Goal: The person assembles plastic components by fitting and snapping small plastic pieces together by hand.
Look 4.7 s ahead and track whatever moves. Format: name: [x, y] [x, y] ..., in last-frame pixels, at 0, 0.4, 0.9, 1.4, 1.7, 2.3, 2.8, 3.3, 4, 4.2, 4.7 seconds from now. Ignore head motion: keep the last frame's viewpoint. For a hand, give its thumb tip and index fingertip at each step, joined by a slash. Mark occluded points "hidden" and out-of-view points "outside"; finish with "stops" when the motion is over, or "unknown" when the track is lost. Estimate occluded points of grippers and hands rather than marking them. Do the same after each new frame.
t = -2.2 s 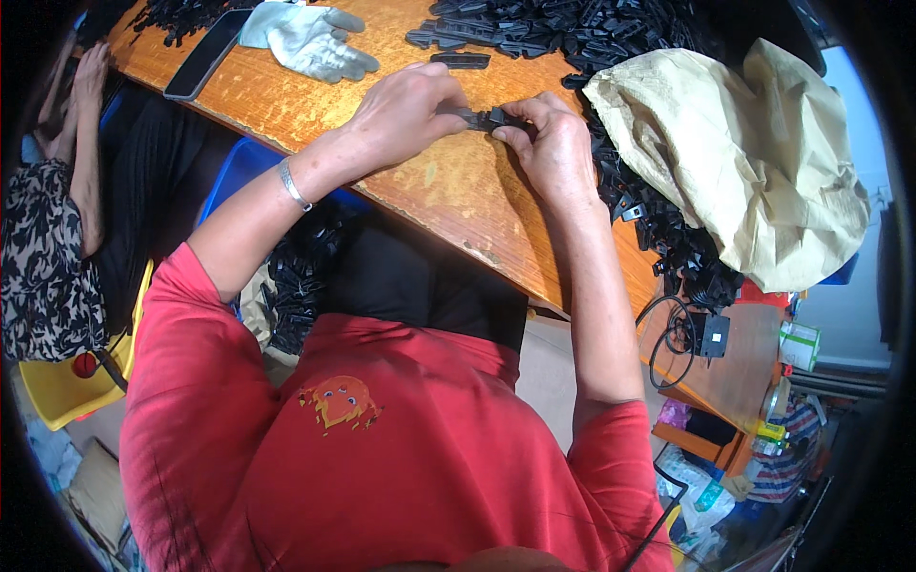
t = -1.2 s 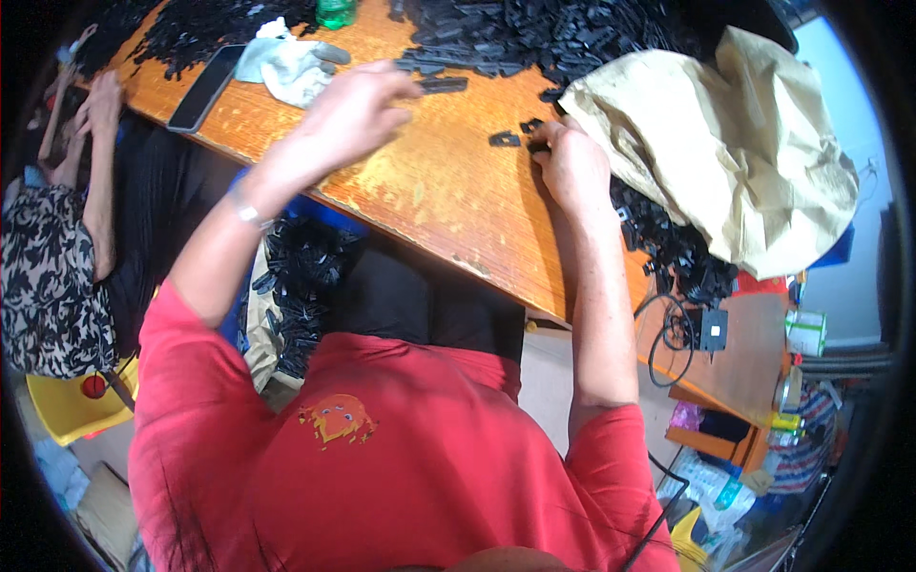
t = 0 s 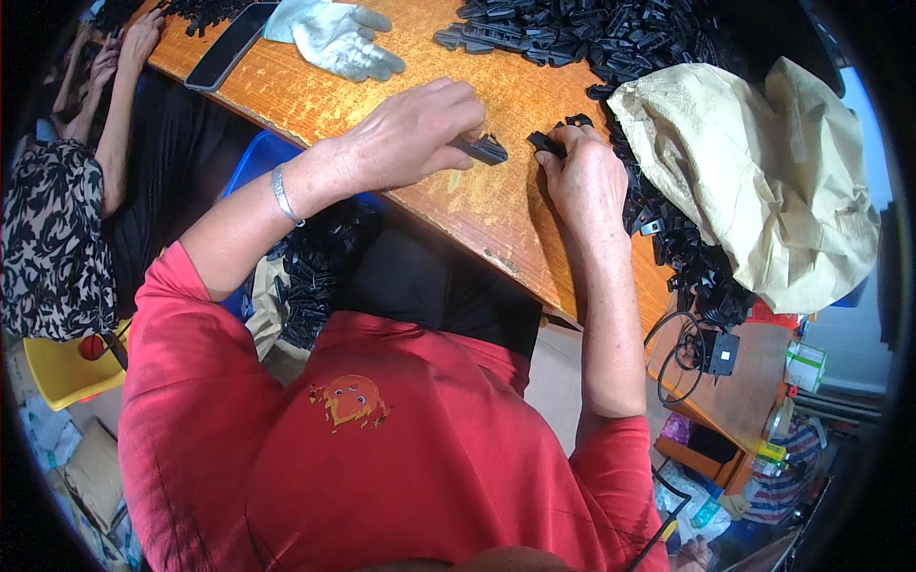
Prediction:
small black plastic clip: [545, 143] [507, 151] [520, 146] hidden hidden hidden hidden hidden hidden hidden hidden
long black plastic piece: hidden hidden hidden hidden hidden [498, 45] [513, 107] [498, 122] [484, 145] [474, 132] hidden
small black plastic clip: hidden hidden hidden [565, 132] [562, 133] [546, 143] [535, 157] [548, 164] [518, 147] [496, 133] hidden
left hand: [467, 158]/[464, 132] [460, 151]/[455, 129] [464, 150]/[460, 131] [331, 187]/[343, 162] [463, 60]/[475, 33] [502, 60]/[501, 34] [515, 121]/[521, 105] [516, 136]/[512, 102] [462, 149]/[459, 128] [466, 141]/[460, 123] [430, 75]/[445, 49]
right hand: [546, 157]/[559, 146] [503, 176]/[511, 148] [519, 161]/[521, 137] [485, 180]/[495, 159] [562, 147]/[567, 131] [545, 155]/[550, 140] [535, 167]/[544, 150] [543, 181]/[557, 164] [514, 164]/[521, 142] [486, 147]/[493, 133] [597, 138]/[587, 111]

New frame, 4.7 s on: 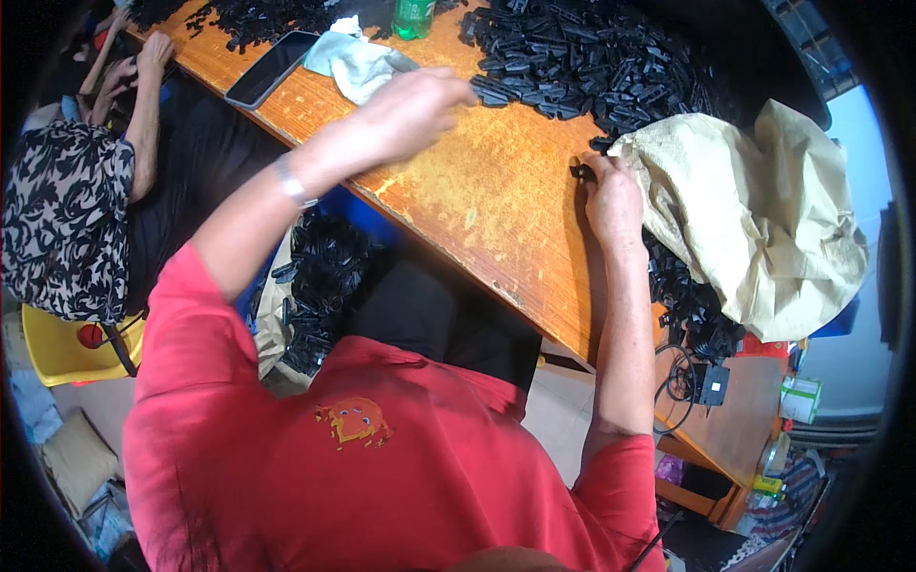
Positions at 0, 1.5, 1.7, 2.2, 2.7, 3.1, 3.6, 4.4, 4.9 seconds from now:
long black plastic piece: hidden [482, 167] [468, 151] hidden hidden hidden hidden hidden hidden
small black plastic clip: [581, 172] [507, 169] [488, 155] hidden hidden hidden hidden hidden hidden
long black plastic piece: hidden [495, 94] [495, 94] [495, 94] [498, 106] [496, 153] [491, 157] hidden hidden
small black plastic clip: hidden hidden hidden [603, 202] [569, 175] [532, 190] [518, 158] hidden hidden
left hand: [451, 121]/[466, 98] [469, 171]/[465, 154] [468, 161]/[463, 147] [415, 128]/[429, 112] [492, 104]/[487, 91] [486, 159]/[484, 138] [473, 156]/[466, 142] [379, 154]/[390, 133] [531, 117]/[546, 101]
right hand: [595, 183]/[587, 159] [513, 183]/[515, 165] [489, 166]/[491, 151] [610, 211]/[601, 189] [566, 182]/[576, 171] [537, 201]/[542, 184] [516, 176]/[522, 155] [577, 138]/[577, 133] [610, 140]/[614, 133]

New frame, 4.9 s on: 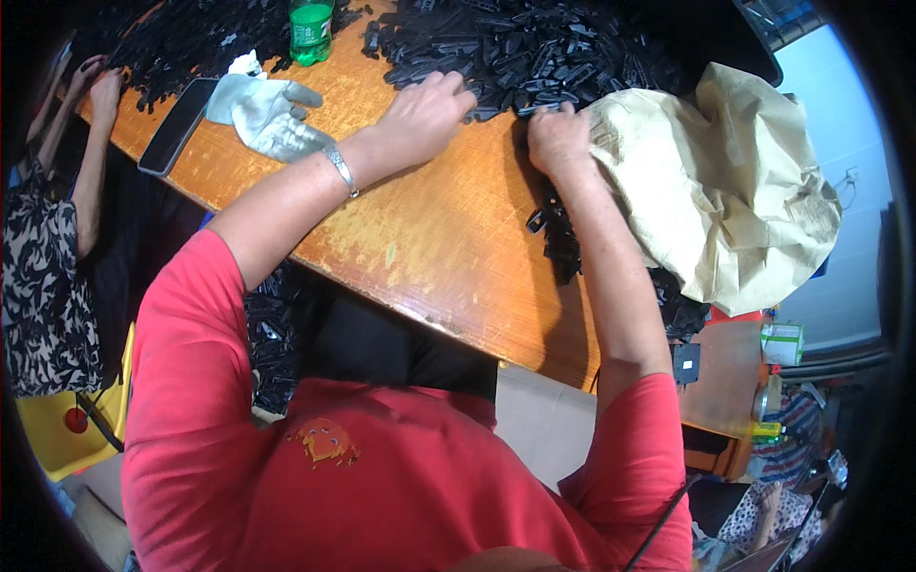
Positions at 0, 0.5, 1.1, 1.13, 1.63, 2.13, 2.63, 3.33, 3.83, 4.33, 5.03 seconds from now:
long black plastic piece: hidden [460, 129] [460, 129] [460, 129] [460, 129] [460, 129] [460, 129] [453, 215] [454, 260] [444, 291] [430, 274]
small black plastic clip: hidden hidden hidden hidden hidden hidden hidden [538, 212] [491, 251] [476, 259] [440, 250]
left hand: [451, 125]/[464, 105] [425, 127]/[436, 106] [426, 128]/[441, 110] [427, 128]/[443, 109] [424, 127]/[437, 107] [425, 127]/[437, 104] [426, 131]/[443, 113] [448, 202]/[445, 188] [428, 268]/[447, 251] [421, 263]/[428, 239] [422, 255]/[408, 242]
right hand: [541, 133]/[545, 124] [499, 114]/[496, 101] [536, 100]/[545, 91] [527, 102]/[536, 92] [555, 76]/[559, 69] [531, 101]/[536, 85] [510, 123]/[519, 78] [537, 224]/[536, 207] [491, 264]/[501, 245] [471, 276]/[481, 257] [436, 260]/[447, 254]

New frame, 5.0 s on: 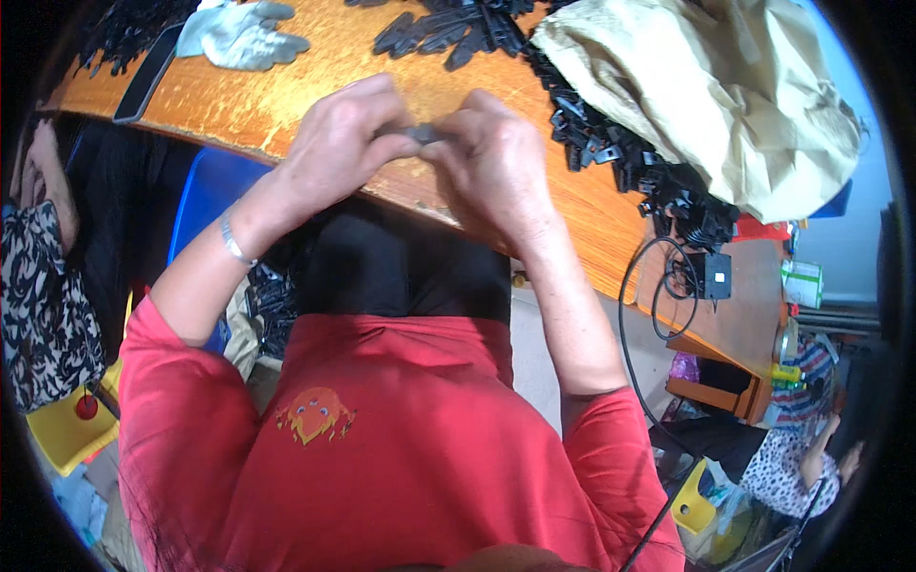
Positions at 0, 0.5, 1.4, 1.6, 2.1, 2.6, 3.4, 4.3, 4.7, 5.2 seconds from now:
long black plastic piece: hidden [395, 35] [367, 89] [373, 89] [407, 125] [370, 132] hidden hidden hidden hidden
small black plastic clip: hidden [569, 147] [537, 152] [524, 151] [448, 119] [392, 129] hidden hidden hidden hidden
long black plastic piece: hidden hidden [413, 54] [413, 54] [413, 54] [413, 54] [418, 48] [424, 106] [415, 103] hidden
small black plastic clip: hidden hidden hidden hidden hidden hidden [506, 129] [458, 106] [438, 101] hidden
left hand: [411, 142]/[394, 128] [365, 65]/[360, 38] [359, 71]/[354, 59] [366, 103]/[361, 80] [391, 130]/[384, 111] [362, 137]/[353, 120] [425, 64]/[399, 50] [398, 109]/[395, 88] [407, 114]/[399, 96] [340, 80]/[343, 58]
right hand: [428, 148]/[441, 140] [573, 161]/[584, 143] [535, 163]/[540, 147] [516, 163]/[525, 142] [448, 137]/[452, 109] [391, 147]/[398, 125] [512, 128]/[512, 121] [455, 122]/[465, 100] [432, 116]/[442, 104] [548, 100]/[549, 77]

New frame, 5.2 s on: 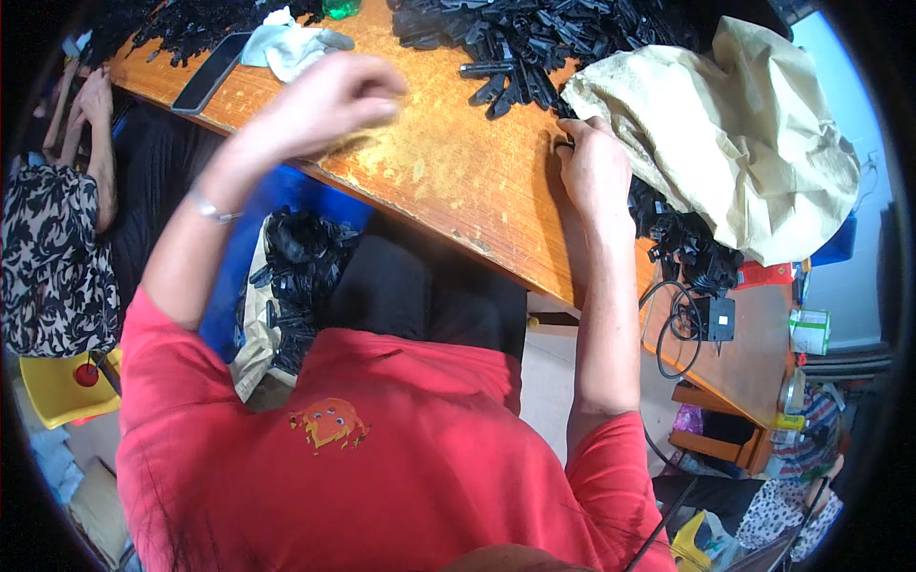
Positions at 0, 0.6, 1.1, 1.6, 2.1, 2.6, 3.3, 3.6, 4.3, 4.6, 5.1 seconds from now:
long black plastic piece: [487, 69] [436, 86] [394, 103] [400, 113] [445, 149] [428, 134] [434, 137] [400, 155] hidden hidden hidden
small black plastic clip: [563, 143] [500, 161] [505, 159] [497, 151] [475, 148] [456, 131] [456, 134] [417, 158] hidden hidden hidden
long black plastic piece: hidden hidden hidden hidden hidden hidden hidden hidden [495, 116] [471, 112] [442, 160]
small black plastic clip: hidden hidden hidden hidden hidden hidden hidden hidden [541, 143] [517, 145] [470, 138]
left hand: [388, 114]/[391, 95] [447, 94]/[436, 96] [387, 101]/[384, 99] [388, 118]/[395, 98] [424, 151]/[422, 131] [415, 140]/[406, 129] [428, 142]/[418, 131] [381, 158]/[369, 144] [493, 116]/[488, 101] [462, 126]/[462, 105] [435, 148]/[438, 142]
right hand: [565, 147]/[566, 126] [501, 140]/[523, 154] [506, 173]/[510, 157] [494, 168]/[506, 154] [477, 165]/[478, 144] [463, 141]/[464, 125] [461, 145]/[463, 130] [443, 166]/[451, 152] [549, 154]/[554, 143] [513, 156]/[523, 147] [488, 164]/[489, 159]

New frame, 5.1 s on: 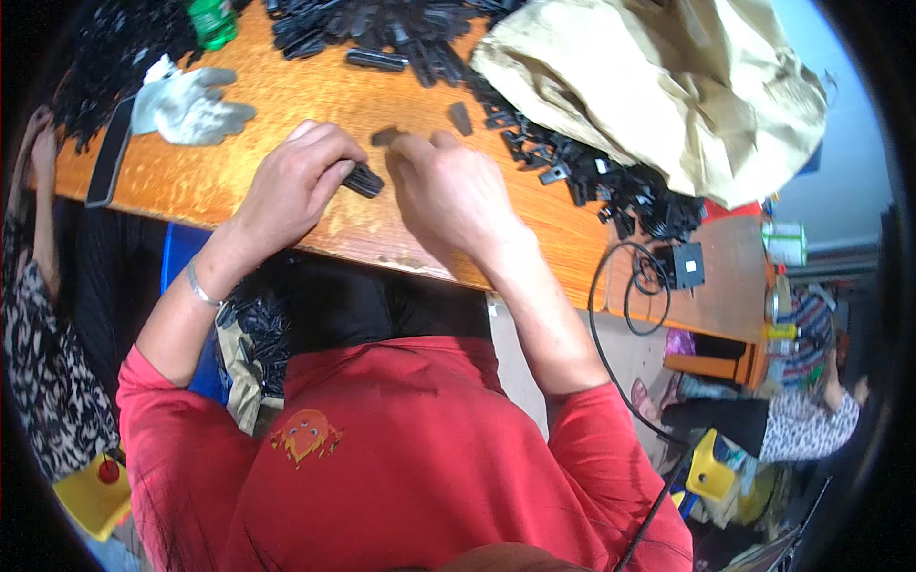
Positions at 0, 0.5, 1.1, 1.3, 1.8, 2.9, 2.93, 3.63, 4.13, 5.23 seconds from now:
long black plastic piece: [358, 177] [379, 167] [367, 165] [359, 164] hidden hidden hidden hidden hidden hidden
small black plastic clip: hidden [442, 156] [405, 156] [381, 156] hidden hidden hidden hidden hidden hidden
small black plastic clip: [388, 137] [399, 113] [399, 113] [399, 113] hidden [397, 127] [395, 126] [373, 130] hidden hidden
long black plastic piece: [376, 60] [376, 60] [376, 60] [376, 60] [376, 60] [359, 137] [358, 137] [342, 137] hidden hidden
small black plastic clip: hidden hidden hidden hidden hidden hidden hidden [457, 113] [462, 115] [426, 118]
left hand: [348, 167]/[350, 158] [344, 164]/[341, 144] [351, 171]/[342, 155] [353, 166]/[339, 154] [341, 89]/[353, 58] [339, 142]/[328, 122] [338, 144]/[328, 123] [339, 150]/[329, 133] [264, 160]/[273, 132] [386, 132]/[383, 110]
right hand: [409, 167]/[410, 160] [452, 163]/[455, 156] [412, 171]/[411, 148] [383, 173]/[385, 151] [395, 118]/[383, 110] [394, 144]/[403, 125] [391, 144]/[399, 124] [367, 147]/[368, 134] [456, 130]/[471, 109] [428, 133]/[437, 115]

